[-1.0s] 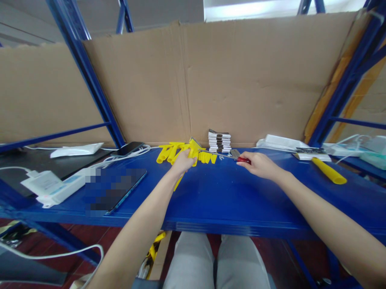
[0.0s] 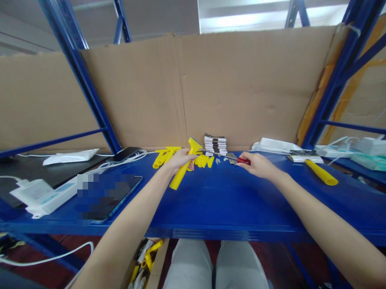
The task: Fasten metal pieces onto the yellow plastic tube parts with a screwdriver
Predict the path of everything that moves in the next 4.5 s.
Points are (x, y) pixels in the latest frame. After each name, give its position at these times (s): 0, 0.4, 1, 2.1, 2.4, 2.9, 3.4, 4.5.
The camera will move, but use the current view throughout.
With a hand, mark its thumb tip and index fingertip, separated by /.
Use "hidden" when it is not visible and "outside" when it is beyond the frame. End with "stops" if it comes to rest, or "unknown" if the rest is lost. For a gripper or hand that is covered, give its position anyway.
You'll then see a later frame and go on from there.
red-handled screwdriver: (229, 158) (228, 159) (227, 162) (226, 162) (226, 163) (226, 162) (224, 159) (224, 164)
yellow plastic T-shaped scraper handle: (184, 166) (183, 169) (181, 172) stops
left hand: (198, 157)/(195, 157) (197, 157)/(193, 159) (193, 162)/(191, 165) (193, 163)/(192, 165) (194, 163)/(192, 165) (192, 164)/(192, 164) (192, 160)/(191, 162) (193, 159)/(191, 163)
right hand: (237, 163)/(241, 164) (236, 164)/(238, 165) (234, 167)/(239, 170) (233, 169)/(242, 173) (234, 171)/(243, 175) (235, 168)/(239, 171) (236, 163)/(237, 162) (233, 171)/(237, 170)

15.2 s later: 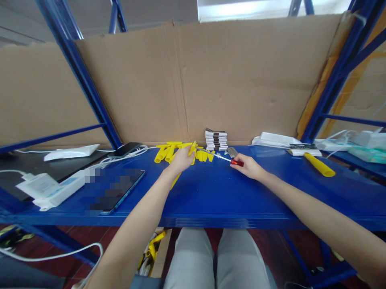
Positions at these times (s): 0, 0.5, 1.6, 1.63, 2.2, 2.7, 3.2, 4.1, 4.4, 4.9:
red-handled screwdriver: (224, 158) (224, 158) (224, 159) (224, 159) (224, 158) (224, 158) (224, 158) (225, 158) (229, 159) (232, 162)
left hand: (194, 151)/(195, 151) (194, 152)/(195, 152) (194, 151)/(194, 151) (194, 151)/(194, 150) (194, 151)/(194, 151) (194, 152)/(195, 152) (194, 152)/(193, 146) (195, 154)/(194, 147) (195, 155)/(195, 147) (195, 159)/(196, 149)
right hand: (230, 164)/(234, 164) (230, 164)/(231, 165) (230, 164)/(234, 165) (230, 164)/(233, 166) (230, 164)/(230, 166) (230, 163)/(230, 166) (231, 163)/(231, 165) (232, 164)/(232, 166) (237, 163)/(237, 165) (242, 164)/(242, 165)

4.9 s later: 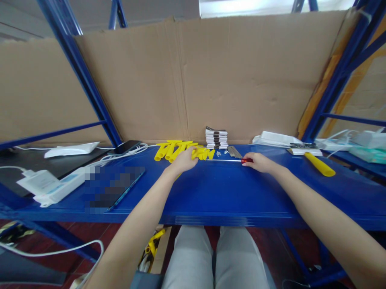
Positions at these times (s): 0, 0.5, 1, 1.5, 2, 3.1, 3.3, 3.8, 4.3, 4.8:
yellow plastic T-shaped scraper handle: (185, 165) (189, 167) (190, 165) (191, 163) (192, 164) stops
left hand: (195, 158)/(196, 148) (197, 162)/(207, 151) (199, 160)/(208, 155) (199, 160)/(207, 157) (201, 161)/(207, 159) (201, 164)/(209, 162) stops
right hand: (242, 163)/(242, 164) (241, 163)/(241, 164) (242, 163)/(241, 164) (242, 163)/(242, 163) (241, 165)/(237, 163) (220, 154)/(218, 157) (219, 155)/(218, 158) (220, 153)/(218, 156) (213, 156)/(212, 160) (216, 156)/(209, 160)

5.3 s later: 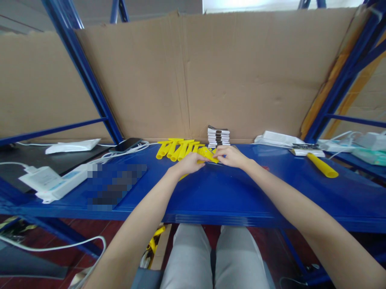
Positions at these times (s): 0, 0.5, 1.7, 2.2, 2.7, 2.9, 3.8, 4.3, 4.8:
yellow plastic T-shaped scraper handle: (193, 165) (193, 164) (194, 165) (194, 165) (198, 165) (198, 167) (198, 166) (199, 166) (200, 169)
left hand: (203, 164)/(212, 163) (203, 163)/(211, 162) (206, 167)/(213, 154) (205, 161)/(213, 152) (209, 154)/(208, 142) (210, 155)/(208, 144) (209, 155)/(207, 146) (209, 154)/(212, 145) (211, 156)/(214, 147)
right hand: (218, 155)/(212, 160) (218, 153)/(211, 155) (214, 156)/(211, 150) (218, 150)/(214, 147) (232, 153)/(226, 153) (230, 153)/(225, 153) (230, 156)/(227, 158) (214, 143)/(218, 143) (212, 146)/(215, 146)

